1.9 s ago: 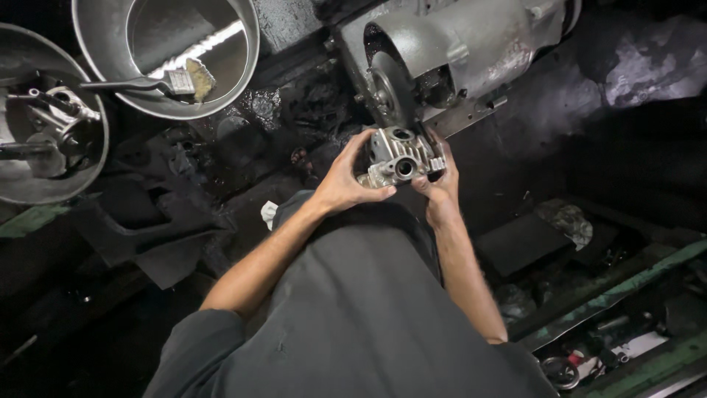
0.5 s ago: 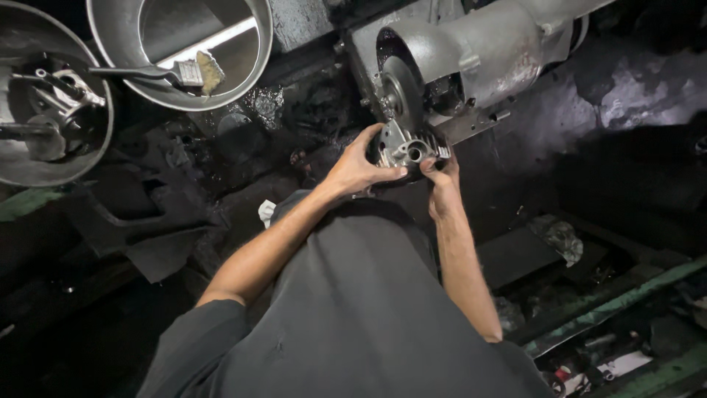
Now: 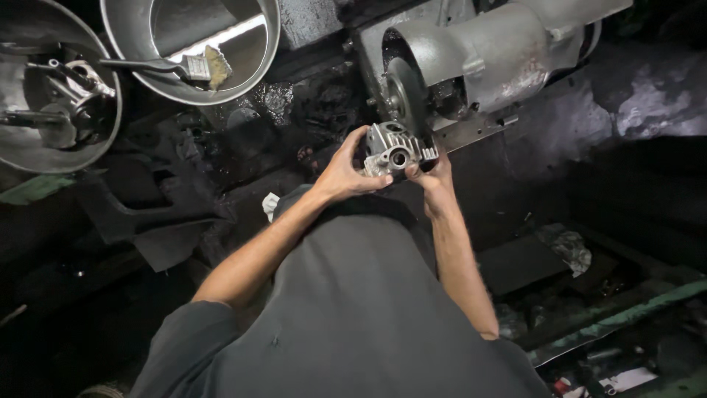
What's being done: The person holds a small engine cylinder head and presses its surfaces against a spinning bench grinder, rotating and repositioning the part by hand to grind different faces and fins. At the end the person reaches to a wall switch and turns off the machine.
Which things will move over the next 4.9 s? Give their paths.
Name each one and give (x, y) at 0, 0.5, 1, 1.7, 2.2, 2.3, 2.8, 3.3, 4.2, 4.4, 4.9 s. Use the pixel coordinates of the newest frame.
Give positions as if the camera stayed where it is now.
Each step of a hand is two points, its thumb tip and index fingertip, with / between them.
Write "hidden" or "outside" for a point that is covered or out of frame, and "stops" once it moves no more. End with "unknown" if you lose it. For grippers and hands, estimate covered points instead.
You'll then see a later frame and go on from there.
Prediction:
silver finned engine cylinder head: (398, 151) (429, 176) (404, 197) (408, 180) (397, 167) (399, 168) (439, 198) (407, 175) (413, 178) (454, 182) (415, 184)
left hand: (388, 182)/(370, 129) (407, 218)/(408, 145) (380, 199)/(380, 169) (382, 164)/(389, 154) (376, 135)/(391, 142) (380, 142)/(392, 145) (390, 225)/(419, 159) (382, 171)/(389, 144) (401, 152)/(409, 149) (424, 196)/(436, 147) (392, 180)/(399, 162)
right hand: (407, 166)/(418, 131) (431, 214)/(462, 150) (403, 242)/(437, 161) (428, 176)/(434, 160) (420, 153)/(428, 148) (422, 160)/(430, 151) (439, 238)/(482, 167) (420, 177)/(439, 163) (428, 171)/(449, 169) (465, 194)/(489, 174) (434, 184)/(441, 169)

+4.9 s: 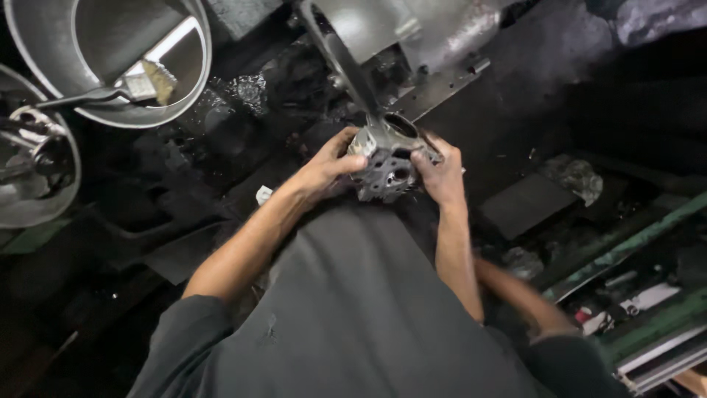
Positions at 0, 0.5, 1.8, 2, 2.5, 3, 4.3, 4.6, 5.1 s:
silver finned engine cylinder head: (390, 158) (374, 143) (341, 197) (331, 186) (379, 160) (383, 149) (350, 139) (350, 142) (374, 146)
left hand: (362, 162)/(370, 138) (346, 119)/(356, 121) (320, 146)/(344, 146) (287, 162)/(318, 149) (355, 181)/(333, 142) (343, 127)/(373, 128) (322, 144)/(312, 124) (332, 160)/(301, 137) (357, 153)/(335, 128)
right hand: (409, 153)/(417, 135) (397, 119)/(392, 127) (368, 214)/(352, 151) (386, 174)/(354, 127) (426, 145)/(405, 133) (415, 144)/(410, 123) (386, 110)/(363, 105) (381, 111)/(361, 108) (410, 119)/(384, 119)

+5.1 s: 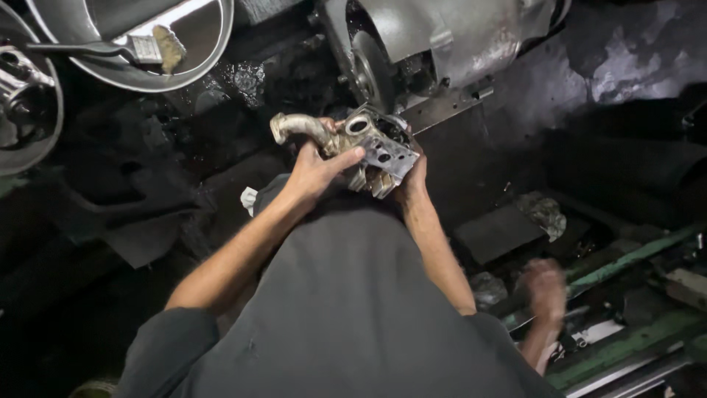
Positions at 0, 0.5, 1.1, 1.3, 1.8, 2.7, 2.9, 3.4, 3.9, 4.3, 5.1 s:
silver finned engine cylinder head: (374, 150) (392, 174) (378, 150) (376, 145) (413, 183) (389, 147) (389, 148) (383, 134) (376, 163) (388, 155) (363, 133)
left hand: (360, 153)/(341, 126) (369, 193)/(357, 131) (362, 135)/(342, 104) (360, 129)/(341, 101) (372, 210)/(375, 134) (369, 133)/(354, 123) (367, 128)/(361, 120) (359, 104)/(363, 108) (349, 140)/(353, 116) (367, 132)/(366, 115) (328, 102)/(354, 100)
right hand: (410, 131)/(385, 127) (443, 159)/(422, 145) (418, 135)/(400, 124) (416, 129)/(398, 120) (461, 171)/(447, 156) (426, 123)/(409, 120) (428, 128)/(413, 122) (420, 122)/(402, 113) (423, 184)/(405, 142) (411, 175)/(415, 144) (370, 140)/(387, 115)

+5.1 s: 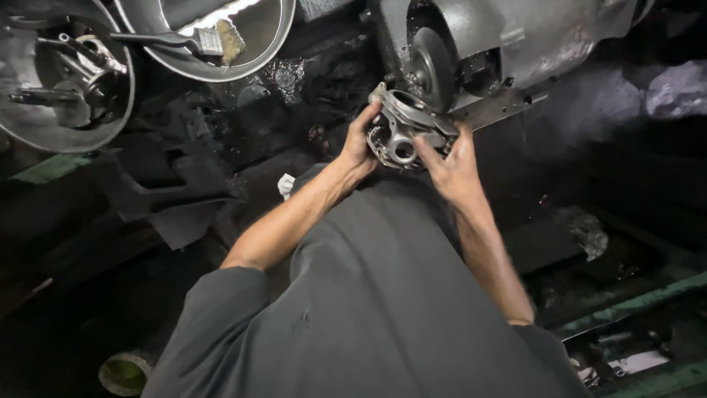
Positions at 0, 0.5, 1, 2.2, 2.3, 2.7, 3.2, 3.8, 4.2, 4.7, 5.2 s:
silver finned engine cylinder head: (409, 132) (412, 139) (395, 122) (441, 139) (437, 138) (449, 167) (418, 149) (445, 155) (485, 181) (443, 164) (405, 130)
left hand: (376, 99)/(401, 99) (381, 106)/(408, 108) (359, 105)/(384, 97) (401, 155)/(390, 128) (396, 157)/(390, 130) (404, 204)/(406, 138) (400, 159)/(392, 117) (426, 159)/(418, 120) (408, 228)/(437, 145) (414, 148)/(418, 123) (373, 105)/(401, 109)
right hand: (417, 139)/(435, 114) (416, 156)/(448, 128) (414, 123)/(419, 105) (451, 157)/(460, 100) (449, 157)/(464, 99) (455, 199)/(483, 140) (440, 168)/(446, 141) (465, 174)/(474, 151) (479, 222)/(543, 161) (460, 191)/(478, 161) (419, 138)/(428, 125)

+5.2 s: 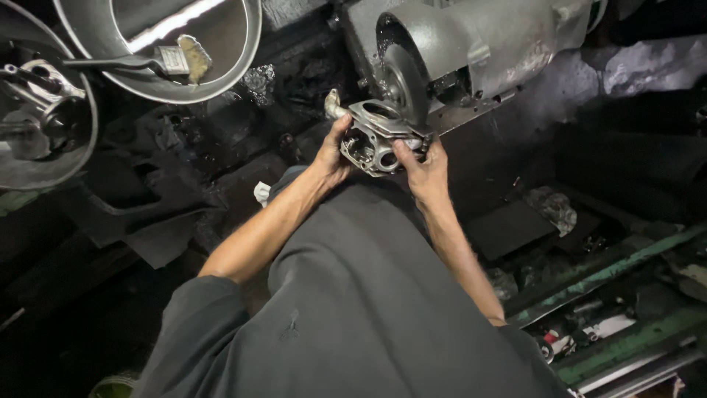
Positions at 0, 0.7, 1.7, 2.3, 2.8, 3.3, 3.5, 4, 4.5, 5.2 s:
silver finned engine cylinder head: (382, 136) (377, 138) (423, 160) (409, 162) (419, 156) (411, 156) (396, 143) (389, 136) (399, 145) (385, 139)
left hand: (349, 114)/(377, 114) (343, 135)/(323, 108) (399, 179)/(373, 156) (367, 138)/(393, 139) (385, 118)/(408, 128) (377, 116)/(404, 130) (361, 109)/(389, 118) (352, 108)/(374, 110) (366, 121)/(373, 120) (365, 127)/(352, 115)
right hand: (397, 144)/(404, 130) (412, 136)/(404, 123) (469, 144)/(441, 137) (445, 160)/(436, 136) (456, 157)/(449, 134) (447, 163)/(445, 140) (435, 143)/(429, 123) (434, 126)/(418, 119) (437, 140)/(431, 116) (405, 137)/(413, 117)

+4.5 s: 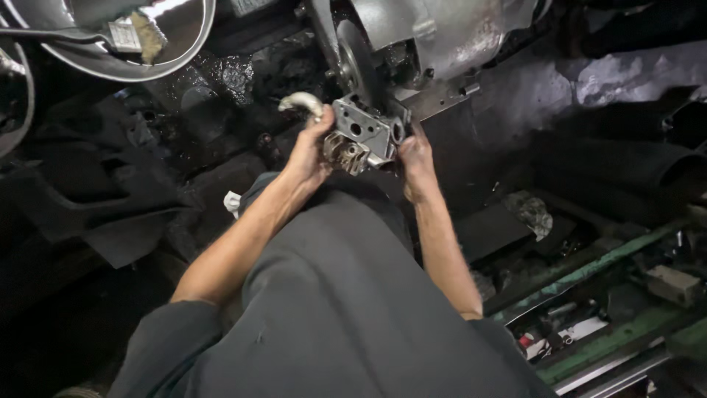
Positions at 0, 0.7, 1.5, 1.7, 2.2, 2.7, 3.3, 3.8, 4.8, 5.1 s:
silver finned engine cylinder head: (363, 135) (349, 129) (382, 146) (394, 141) (383, 146) (394, 164) (340, 149) (352, 138) (355, 149) (331, 133)
left hand: (328, 108)/(337, 109) (325, 113)/(315, 103) (304, 120)/(305, 101) (316, 110)/(321, 92) (301, 120)/(307, 99) (271, 207)/(308, 139) (317, 150)/(318, 125) (334, 124)/(312, 112) (302, 191)/(304, 169) (292, 157)/(267, 148)
right hand: (401, 130)/(398, 108) (371, 128)/(381, 110) (413, 139)/(397, 130) (427, 139)/(412, 127) (418, 139)/(409, 130) (400, 194)/(436, 126) (350, 174)/(369, 121) (369, 143)/(387, 109) (375, 157)/(374, 134) (358, 127)/(345, 116)

